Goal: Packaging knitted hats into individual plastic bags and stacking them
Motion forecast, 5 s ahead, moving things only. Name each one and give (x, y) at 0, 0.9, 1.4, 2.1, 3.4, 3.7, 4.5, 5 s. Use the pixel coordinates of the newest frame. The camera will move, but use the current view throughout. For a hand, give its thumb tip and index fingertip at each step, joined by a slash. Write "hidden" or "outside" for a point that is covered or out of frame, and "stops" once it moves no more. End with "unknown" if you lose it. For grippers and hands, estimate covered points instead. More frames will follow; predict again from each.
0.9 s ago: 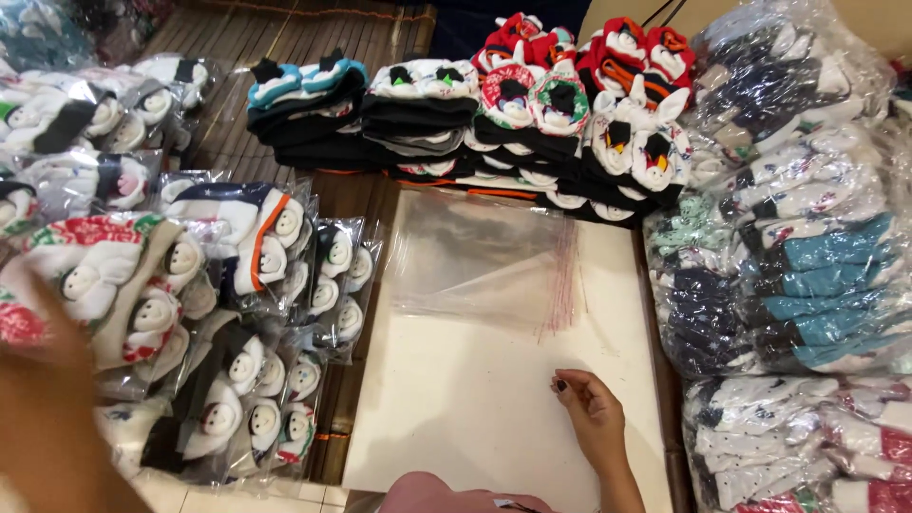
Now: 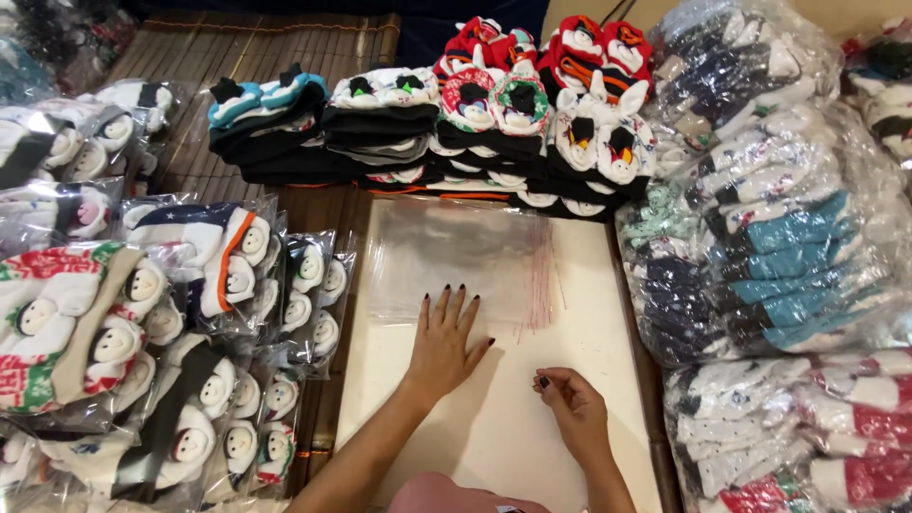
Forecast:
red and green patterned knit hat with black brim: (492, 121) (492, 121) (482, 118) (621, 105) (575, 300) (585, 301) (481, 295) (491, 298)
green patterned baby bootie: (519, 104) (519, 104) (518, 108) hidden hidden hidden (504, 293) (584, 280)
red patterned baby bootie: (469, 98) (469, 98) (460, 104) hidden hidden hidden (458, 291) (465, 290)
left hand: (490, 339)/(473, 297) (489, 337)/(472, 296) (488, 335)/(472, 296) (487, 334)/(471, 293) (489, 339)/(476, 300) (489, 340)/(476, 299) (482, 334)/(471, 295) (473, 330)/(469, 294)
right hand: (546, 389)/(540, 373) (457, 156)/(467, 92) (472, 126)/(475, 103) (647, 129)/(624, 129) (623, 304)/(602, 293) (629, 314)/(612, 303) (495, 326)/(503, 292) (612, 297)/(600, 289)

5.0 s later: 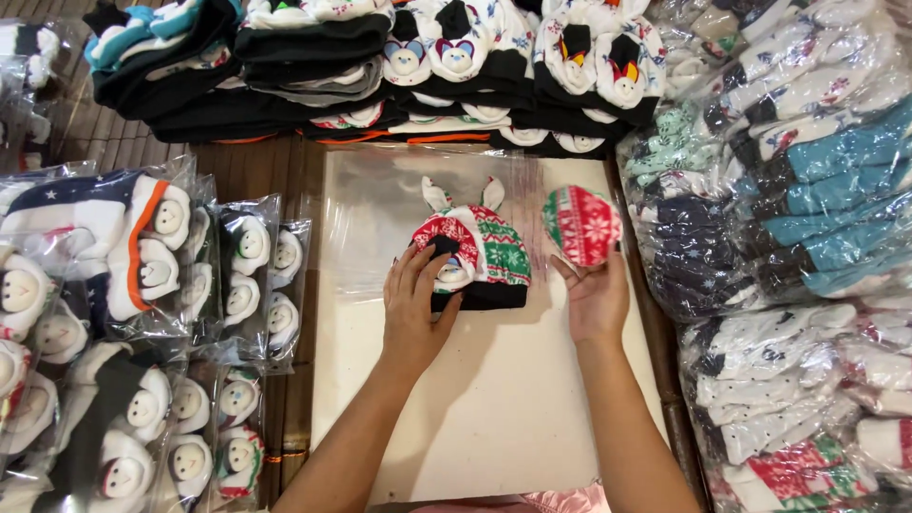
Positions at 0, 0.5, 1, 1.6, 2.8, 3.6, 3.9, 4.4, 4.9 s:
green patterned baby bootie: (581, 225) (577, 220) (477, 311) (495, 295) (502, 296) (498, 299) (501, 298) (505, 298) hidden
red patterned baby bootie: (446, 251) (443, 248) (442, 249) (443, 251) (445, 252) (446, 256) (444, 258) (560, 254) (480, 283)
left hand: (460, 296)/(451, 255) (460, 289)/(451, 262) (455, 281)/(442, 259) (458, 292)/(455, 264) (454, 298)/(456, 263) (457, 298)/(448, 254) (453, 298)/(416, 242) (467, 294)/(453, 277) (451, 283)/(452, 276)
right hand: (616, 244)/(602, 236) (604, 248)/(596, 231) (489, 340)/(486, 317) (501, 301)/(503, 285) (532, 291)/(543, 271) (482, 312)/(491, 289) (451, 302)/(444, 267) (552, 268)/(568, 269) (471, 320)/(471, 293)

